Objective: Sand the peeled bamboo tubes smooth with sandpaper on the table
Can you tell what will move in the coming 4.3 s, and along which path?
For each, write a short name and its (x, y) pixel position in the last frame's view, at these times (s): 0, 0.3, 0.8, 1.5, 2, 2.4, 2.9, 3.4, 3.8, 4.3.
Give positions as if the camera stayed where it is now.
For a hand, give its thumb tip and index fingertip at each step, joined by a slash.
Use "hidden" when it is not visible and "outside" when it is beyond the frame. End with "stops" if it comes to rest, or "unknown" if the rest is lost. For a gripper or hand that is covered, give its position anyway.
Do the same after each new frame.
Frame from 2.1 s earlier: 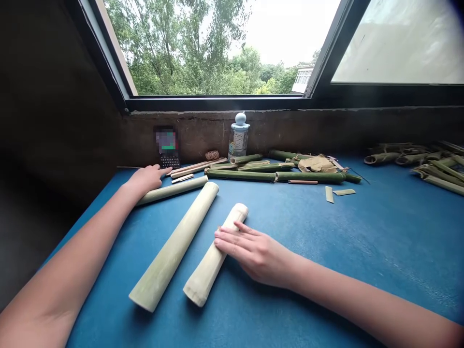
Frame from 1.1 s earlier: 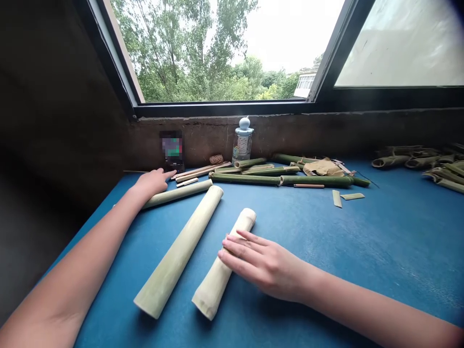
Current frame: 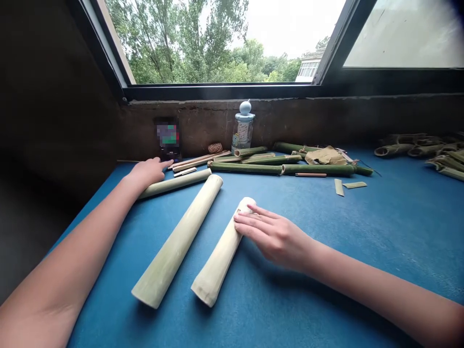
left hand: (162, 173)/(172, 161) (165, 168)/(178, 155) (168, 165)/(177, 146) (168, 164)/(176, 148) (158, 160)/(164, 141) (158, 163)/(166, 156) (159, 165)/(168, 163) (163, 161)/(169, 149) (160, 166)/(169, 162) (160, 167)/(170, 162)
right hand: (255, 226)/(237, 225) (258, 217)/(238, 217) (254, 222)/(232, 216) (249, 228)/(227, 223) (253, 229)/(233, 223) (258, 224)/(236, 218) (249, 240)/(229, 231) (244, 240)/(226, 232) (245, 245)/(227, 238) (257, 232)/(237, 228)

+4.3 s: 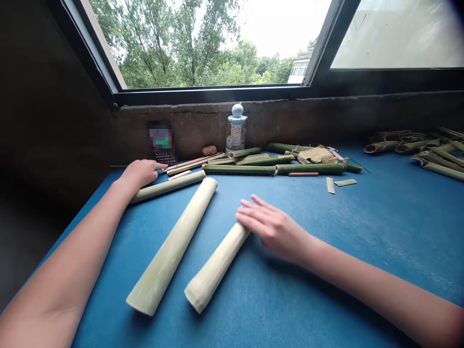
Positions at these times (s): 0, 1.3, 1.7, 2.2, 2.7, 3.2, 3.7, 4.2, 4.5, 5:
short pale peeled bamboo tube: (220, 258) (172, 200) stops
long greenish peeled bamboo tube: (175, 244) (168, 241) (160, 237) (242, 221) (239, 278) (231, 265) (233, 268) (228, 265) (230, 264) (234, 265)
right hand: (249, 233)/(230, 230) (193, 209)/(182, 210) (183, 225)/(165, 210) (262, 210)/(243, 194) (257, 259)/(235, 242) (267, 241)/(241, 232) (255, 257)/(229, 247) (277, 224)/(251, 211) (279, 226)/(250, 215) (284, 217)/(262, 200)

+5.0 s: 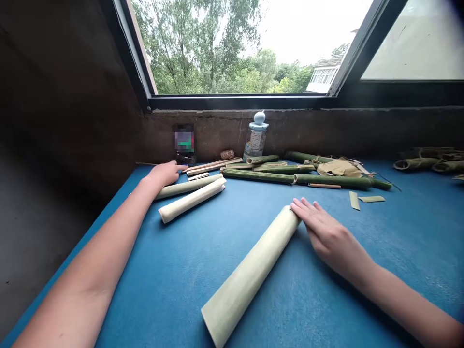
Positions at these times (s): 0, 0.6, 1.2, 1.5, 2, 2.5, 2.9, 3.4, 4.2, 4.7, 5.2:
long greenish peeled bamboo tube: (254, 271) (254, 270) (255, 273) (258, 276) (259, 275) (261, 277) (268, 280) (268, 279) (277, 280) stops
right hand: (307, 229)/(286, 208) (300, 233)/(284, 215) (295, 244)/(272, 234) (294, 250)/(271, 240) (297, 244)/(276, 233) (299, 261)/(274, 246) (307, 268)/(279, 254) (312, 244)/(291, 230) (318, 257)/(289, 242) (315, 276)/(276, 263) (324, 263)/(286, 245)

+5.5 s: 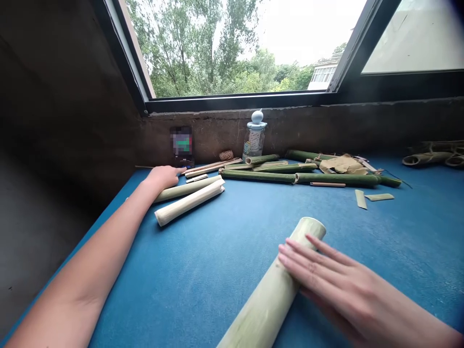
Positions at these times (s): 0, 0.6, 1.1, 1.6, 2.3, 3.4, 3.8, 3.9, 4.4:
long greenish peeled bamboo tube: (276, 289) (273, 286) (262, 282) (260, 283) (257, 280) stops
small tan piece of sandpaper: (284, 262) (281, 271) (295, 229) (283, 251) (292, 227) (282, 243) (280, 245) (293, 227) (264, 271)
right hand: (311, 284)/(279, 259) (316, 285)/(283, 269) (315, 263)/(284, 247) (314, 257)/(286, 244) (312, 241)/(288, 231) (308, 251)/(285, 248) (302, 259)/(279, 254) (303, 254)/(281, 248) (294, 275)/(270, 268)

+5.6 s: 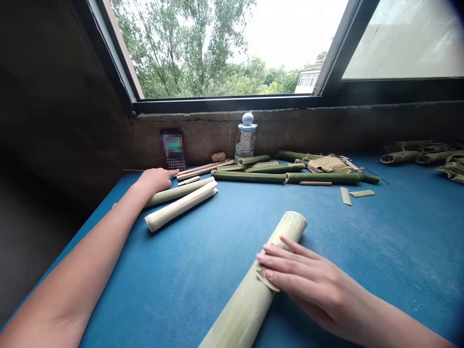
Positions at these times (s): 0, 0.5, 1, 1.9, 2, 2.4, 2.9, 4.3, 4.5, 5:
long greenish peeled bamboo tube: (257, 284) (255, 279) (252, 280) (247, 276) (246, 276) (243, 276) (247, 277) (259, 280) stops
small tan piece of sandpaper: (265, 273) (282, 232) (269, 260) (271, 243) (273, 235) (257, 249) (261, 256) (274, 235) (273, 234) (269, 248)
left hand: (168, 181)/(177, 171) (168, 181)/(177, 172) (168, 181)/(177, 172) (167, 180)/(176, 171) (167, 180)/(176, 171) (166, 181)/(177, 173) (166, 181)/(177, 172) (172, 178)/(181, 163) (172, 176)/(180, 162) (181, 172)/(182, 158)
right hand: (292, 269)/(269, 262) (296, 258)/(273, 252) (293, 265)/(270, 256) (290, 250)/(270, 245) (293, 245)/(272, 237) (281, 256)/(255, 251) (286, 276)/(259, 268) (296, 250)/(272, 239) (296, 248)/(272, 237) (296, 257)/(270, 247)

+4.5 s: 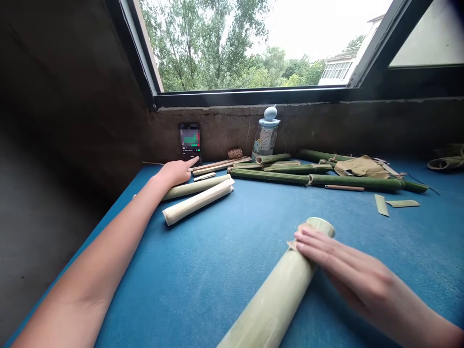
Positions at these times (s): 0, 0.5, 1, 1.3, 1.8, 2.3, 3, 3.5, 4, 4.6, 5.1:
long greenish peeled bamboo tube: (282, 290) (285, 291) (288, 293) (289, 293) (298, 298) (311, 306) (310, 302) (305, 300) (307, 303) (308, 305) (311, 304)
small tan piece of sandpaper: (298, 242) (293, 257) (308, 232) (302, 241) (317, 235) (311, 274) (331, 235) (319, 254) (315, 269) (322, 255) (312, 283)
left hand: (189, 171)/(196, 157) (197, 167)/(198, 153) (197, 170)/(201, 165) (197, 166)/(200, 163) (200, 165)/(200, 164) (199, 166)/(200, 163) (192, 174)/(194, 166) (194, 174)/(194, 167) (195, 172)/(200, 163) (192, 174)/(196, 165) (194, 176)/(196, 167)
right hand: (326, 261)/(299, 245) (326, 270)/(296, 256) (328, 250)/(304, 239) (327, 257)/(303, 245) (344, 269)/(311, 256) (354, 292)/(319, 275) (354, 257)/(329, 245) (349, 280)/(322, 261) (355, 308)/(319, 284) (352, 284)/(322, 266) (359, 315)/(318, 291)

